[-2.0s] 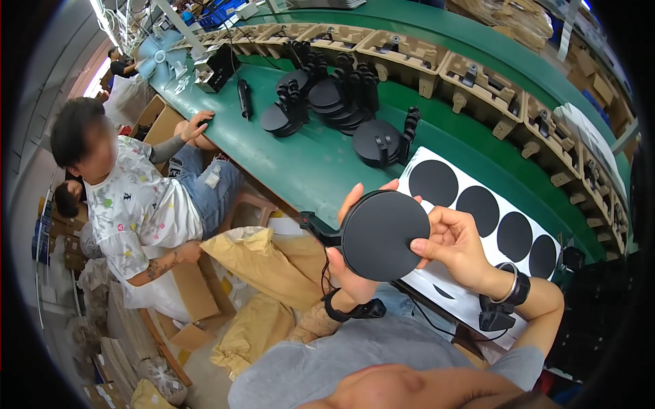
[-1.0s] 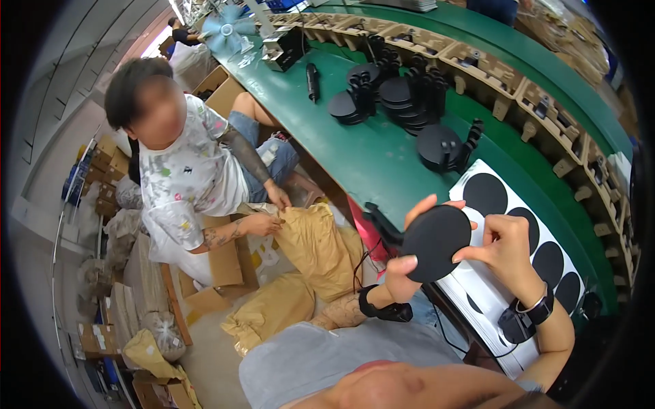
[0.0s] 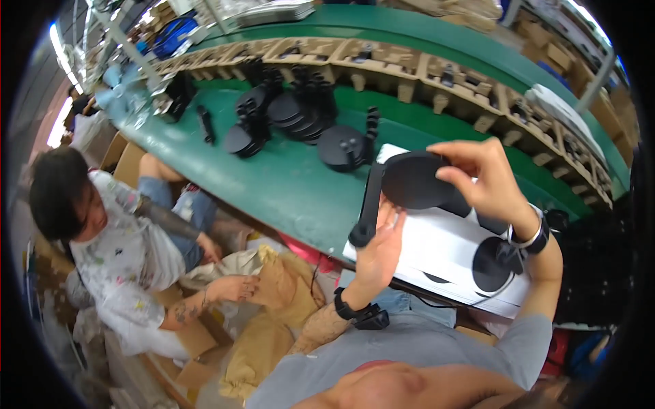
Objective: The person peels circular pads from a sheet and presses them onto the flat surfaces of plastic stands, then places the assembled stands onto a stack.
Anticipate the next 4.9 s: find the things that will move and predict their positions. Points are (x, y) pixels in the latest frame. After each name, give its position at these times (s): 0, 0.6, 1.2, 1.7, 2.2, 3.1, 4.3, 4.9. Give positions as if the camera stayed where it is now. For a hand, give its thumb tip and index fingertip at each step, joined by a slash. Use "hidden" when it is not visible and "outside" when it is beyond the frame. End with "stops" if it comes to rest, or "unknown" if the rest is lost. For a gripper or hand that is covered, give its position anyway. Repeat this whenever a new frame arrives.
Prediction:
black plastic stand with round base: (409, 183) (437, 65) hidden hidden hidden hidden hidden hidden
black plastic stand with round base: (343, 146) (343, 146) (343, 146) (343, 146) (343, 146) (343, 146) (343, 146) (300, 153)
black circular pad: (493, 264) (493, 264) (493, 264) (493, 264) (474, 279) (546, 284) (533, 285) (449, 264)
white backing sheet: (445, 248) (445, 248) (445, 248) (445, 248) (445, 248) (448, 244) (469, 246) (469, 246)
left hand: (389, 225)/(385, 188) (397, 220)/(398, 185) (415, 216)/(410, 178) (384, 243)/(391, 203) (429, 282)/(437, 258) (326, 189)/(324, 157) (328, 187)/(322, 152) (312, 165)/(313, 118)
right hand: (448, 170)/(439, 148) (435, 58)/(443, 51) (475, 149)/(460, 113) (428, 332)/(468, 288) (474, 270)/(471, 252) (571, 273)/(568, 282) (549, 254)/(550, 252) (459, 254)/(473, 239)

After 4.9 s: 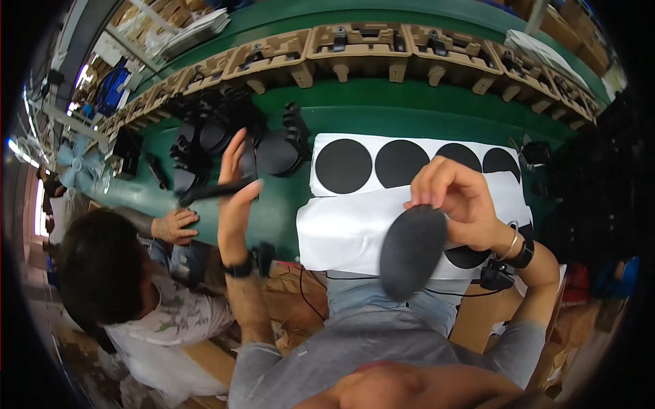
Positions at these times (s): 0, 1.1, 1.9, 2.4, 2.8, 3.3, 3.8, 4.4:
black plastic stand with round base: (237, 176) (368, 222) (372, 228) (403, 197) (361, 26) (373, 20) hidden hidden
black circular pad: (413, 252) hidden (383, 228) (421, 197) (363, 31) hidden hidden hidden
white backing sheet: (368, 227) (368, 227) (368, 227) (368, 227) (368, 227) (368, 227) (368, 227) (371, 149)
left hand: (254, 183)/(243, 134) (322, 249)/(354, 170) (378, 253)/(345, 173) (412, 236)/(380, 187) (410, 205)/(385, 162) (409, 173)/(392, 142) (403, 160)/(392, 134) (290, 223)/(313, 185)

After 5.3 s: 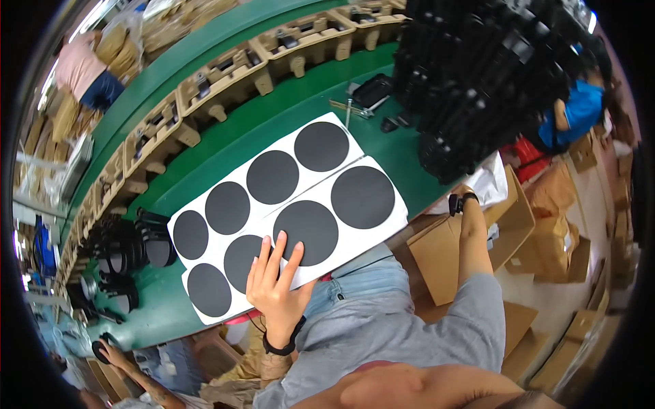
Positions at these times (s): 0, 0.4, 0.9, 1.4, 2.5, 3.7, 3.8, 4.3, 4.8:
white backing sheet: (487, 182) (502, 194) (446, 177) stops
black circular pad: (362, 197) (362, 197) (393, 189) (407, 163) (414, 134) (425, 138) (419, 135) (345, 222) (293, 246)
black plastic stand with round base: hidden hidden hidden hidden hidden hidden hidden (230, 269) (262, 244)
short stack of black plastic stands: (121, 294) (121, 294) (121, 294) (121, 294) (130, 258) (165, 253) (171, 261) (141, 273) (141, 273)
left hand: (309, 273)/(302, 244) (348, 294)/(353, 264) (342, 271)/(336, 239) (369, 232)/(356, 199) (147, 265)/(112, 265) (181, 261)/(153, 257) (179, 265)/(152, 264) (203, 326)/(180, 238) (216, 287)/(224, 201)
right hand: (448, 196)/(447, 194) (484, 194)/(484, 190) (415, 190)/(397, 180) (400, 162)/(386, 149) (428, 109)/(427, 109) (435, 105)/(429, 105) (428, 112)/(421, 104) (350, 194)/(355, 186) (310, 219)/(313, 216)

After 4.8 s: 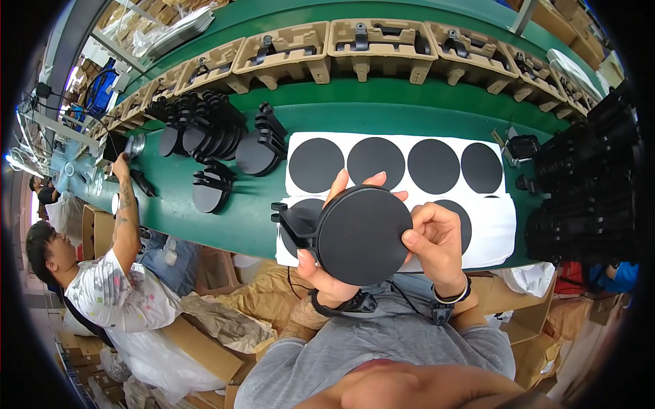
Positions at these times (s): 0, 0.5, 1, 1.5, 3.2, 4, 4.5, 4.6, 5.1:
black circular pad: (365, 236) (361, 231) (351, 222) (418, 130) hidden hidden hidden hidden hidden
black plastic stand with round base: (356, 234) (352, 229) (345, 222) (407, 135) hidden hidden hidden hidden hidden
black circular pad: (299, 225) (299, 225) (299, 225) (299, 225) (344, 169) (288, 235) (296, 249) (292, 237) (275, 206)
black plastic stand with round base: hidden hidden hidden hidden hidden hidden (217, 165) (216, 162) (241, 202)
left hand: (287, 250)/(340, 166) (342, 262)/(343, 166) (319, 249)/(328, 165) (393, 217)/(396, 164) (352, 192)/(338, 167) (247, 242)/(257, 244) (230, 182)/(203, 159) (231, 177)/(206, 152) (210, 224)/(217, 173)
right hand: (406, 233)/(408, 231) (392, 225)/(399, 230) (385, 246)/(386, 234) (441, 130)/(437, 101) (366, 210)/(350, 204) (332, 237)/(323, 232) (329, 232)/(320, 234) (323, 219)/(316, 219) (309, 190)/(311, 183)

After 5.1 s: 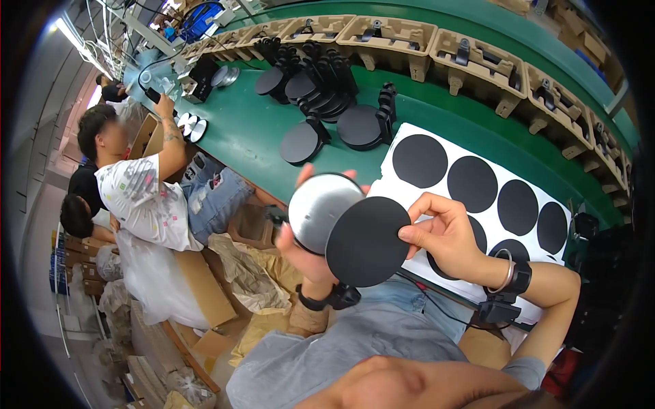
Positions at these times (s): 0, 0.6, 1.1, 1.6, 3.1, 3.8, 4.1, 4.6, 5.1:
black circular pad: (368, 241) (368, 223) (361, 222) (366, 216) (395, 145) hidden hidden hidden hidden
black plastic stand with round base: (323, 212) (354, 221) (343, 218) (341, 216) (379, 147) (465, 51) (461, 50) (474, 47) (474, 47)
black circular pad: (439, 232) (439, 232) (439, 232) (439, 232) (439, 232) (439, 232) (439, 232) (439, 232) (427, 239)
left hand: (281, 223)/(308, 165) (310, 230)/(352, 170) (331, 242)/(348, 170) (348, 244)/(338, 160) (382, 190)/(374, 169) (420, 220)/(414, 207) (421, 221)/(415, 207) (434, 226)/(426, 207) (422, 231)/(425, 207)
right hand: (402, 233)/(406, 226) (403, 220)/(409, 218) (394, 221)/(404, 217) (397, 207)/(426, 199) (419, 152)/(417, 120) (471, 42)/(474, 39) (461, 50)/(471, 47) (464, 89)/(468, 72) (441, 228)/(430, 203)

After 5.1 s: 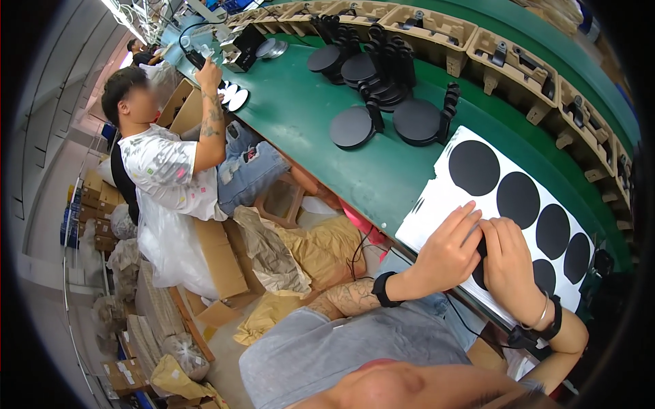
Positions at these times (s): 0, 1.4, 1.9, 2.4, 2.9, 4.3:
black circular pad: (483, 261) (509, 232) (473, 262) (478, 250) (481, 259) (500, 202)
black plastic stand with round base: hidden (326, 115) (440, 242) (456, 241) (458, 248) (479, 197)
left hand: (471, 248)/(479, 226) (347, 135)/(325, 111) (387, 223)/(446, 175) (397, 234)/(456, 181) (433, 274)/(458, 183) (504, 223)/(471, 148)
right hand: (490, 249)/(487, 224) (522, 231)/(531, 211) (496, 272)/(507, 264) (499, 258)/(504, 256) (495, 265)/(506, 261) (498, 240)/(502, 223)

